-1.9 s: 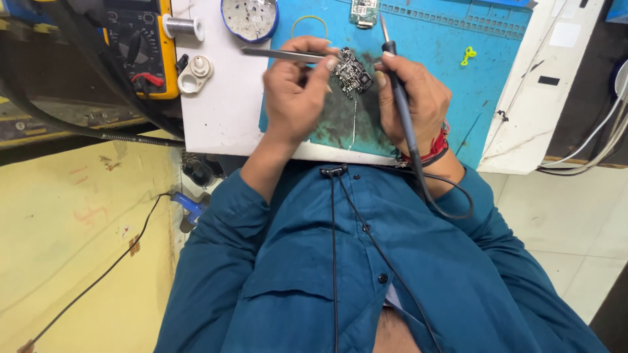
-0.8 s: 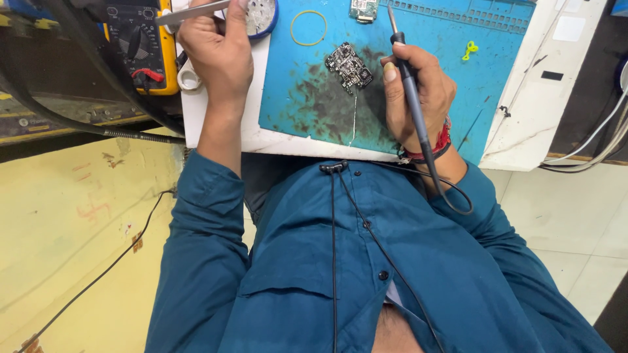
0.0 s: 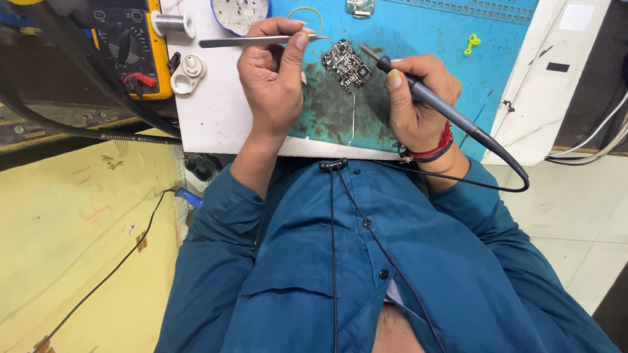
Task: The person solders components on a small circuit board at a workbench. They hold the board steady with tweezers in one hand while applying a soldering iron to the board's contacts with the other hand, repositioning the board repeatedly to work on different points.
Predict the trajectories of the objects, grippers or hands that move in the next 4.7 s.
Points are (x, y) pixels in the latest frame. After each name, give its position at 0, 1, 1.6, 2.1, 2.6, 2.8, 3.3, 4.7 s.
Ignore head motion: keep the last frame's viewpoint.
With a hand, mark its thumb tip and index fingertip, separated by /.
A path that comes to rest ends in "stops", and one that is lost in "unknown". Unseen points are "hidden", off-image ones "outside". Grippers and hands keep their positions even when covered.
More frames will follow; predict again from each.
metal tweezers: (260, 41) (305, 59) stops
left hand: (301, 37)/(297, 27) (337, 55)/(337, 49) (337, 54)/(337, 48) (338, 54)/(338, 48) (337, 54)/(337, 50) (334, 52)/(335, 48) (335, 51)/(334, 47) (337, 56)/(334, 54)
right hand: (393, 70)/(398, 64) (380, 73)/(386, 73) stops

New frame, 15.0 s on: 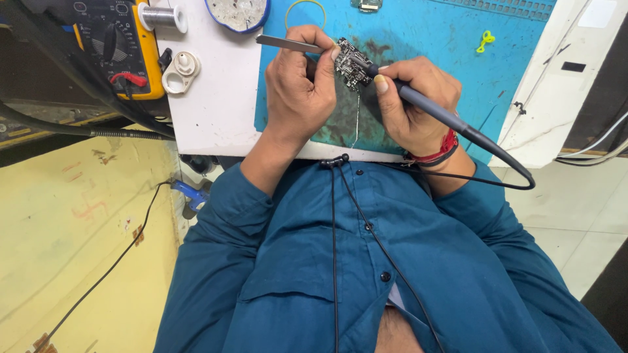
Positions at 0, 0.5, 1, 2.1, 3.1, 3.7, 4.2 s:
grey soldering iron: (429, 106) (428, 106) (427, 105) (427, 106) (424, 109) (422, 112) (419, 114)

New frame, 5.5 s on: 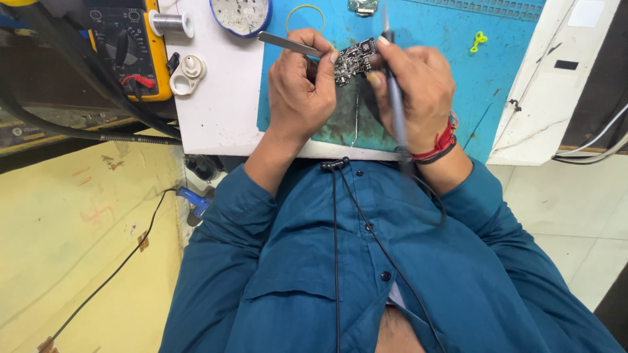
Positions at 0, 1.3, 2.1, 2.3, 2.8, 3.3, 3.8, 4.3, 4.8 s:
grey soldering iron: (396, 103) (417, 117) stops
right hand: (375, 73)/(380, 41) (374, 86)/(378, 82) stops

